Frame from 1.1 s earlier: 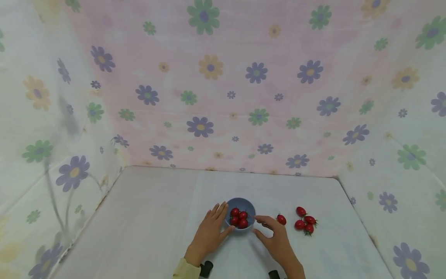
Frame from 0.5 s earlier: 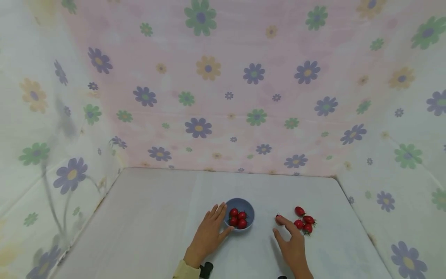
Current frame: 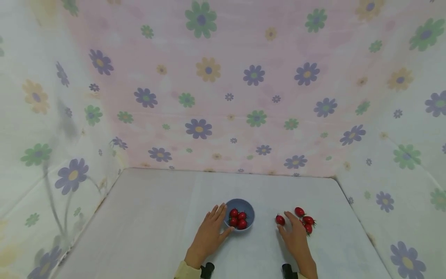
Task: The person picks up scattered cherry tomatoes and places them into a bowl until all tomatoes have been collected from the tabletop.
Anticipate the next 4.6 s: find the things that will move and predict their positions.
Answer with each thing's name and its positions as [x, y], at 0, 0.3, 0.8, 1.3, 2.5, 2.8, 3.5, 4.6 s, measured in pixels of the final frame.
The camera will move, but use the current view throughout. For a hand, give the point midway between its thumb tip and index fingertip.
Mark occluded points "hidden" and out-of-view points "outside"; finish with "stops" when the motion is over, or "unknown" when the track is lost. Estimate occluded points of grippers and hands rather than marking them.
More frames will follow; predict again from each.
red cherry tomato: [280, 220] [280, 220] [279, 220] [279, 221] [266, 220] [263, 219] [257, 216] [247, 209]
right hand: [277, 219] [276, 218] [272, 220] [272, 221] [259, 219] unknown

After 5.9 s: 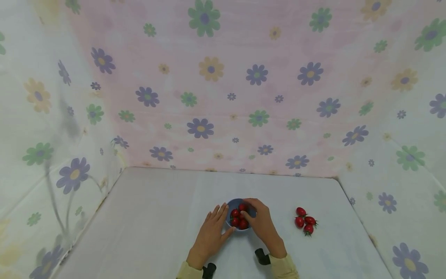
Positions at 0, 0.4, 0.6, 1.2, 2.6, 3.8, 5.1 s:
red cherry tomato: [300, 222] [300, 222] [300, 222] [300, 222] [300, 222] [294, 221] [287, 220]
right hand: [237, 206] [239, 208] [240, 209] [249, 218] [287, 224] [289, 220] [280, 221]

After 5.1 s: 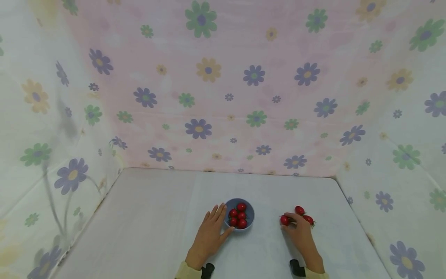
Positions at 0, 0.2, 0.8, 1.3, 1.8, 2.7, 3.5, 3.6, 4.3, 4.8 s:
red cherry tomato: [285, 220] [282, 220] [274, 219] [264, 215] [255, 213] [245, 214] [239, 212] stops
right hand: [279, 220] [276, 220] [268, 218] [258, 216] [249, 214] [238, 213] [233, 212] [232, 212] [235, 214] [241, 220]

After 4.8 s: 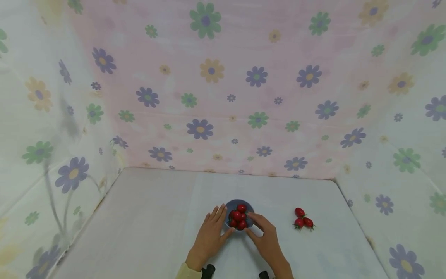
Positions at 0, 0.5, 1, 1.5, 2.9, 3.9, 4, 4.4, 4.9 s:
right hand: [241, 221] [250, 228] [264, 231] [282, 233] [291, 225] [289, 223] [289, 224] [288, 223] [284, 222]

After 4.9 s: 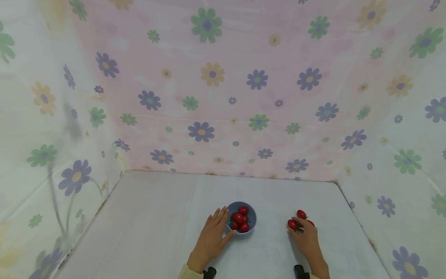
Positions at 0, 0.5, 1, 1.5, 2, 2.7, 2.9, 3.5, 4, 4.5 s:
red cherry tomato: [292, 224] [288, 223] [282, 219] [273, 219] [265, 218] [259, 215] [257, 215] [253, 215] [251, 217] [249, 217]
right hand: [286, 224] [282, 222] [276, 218] [266, 217] [258, 217] [252, 215] [250, 214] [246, 216] [244, 215] [242, 216]

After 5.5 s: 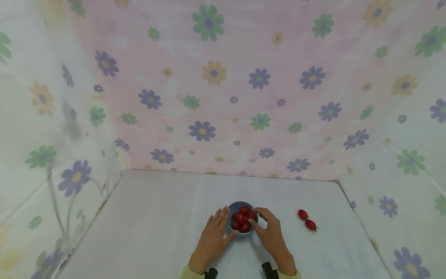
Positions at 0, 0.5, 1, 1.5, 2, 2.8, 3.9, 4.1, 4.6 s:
right hand: [246, 214] [251, 217] [264, 225] [288, 236] [304, 240] [315, 232] [302, 220] [300, 220] [298, 223]

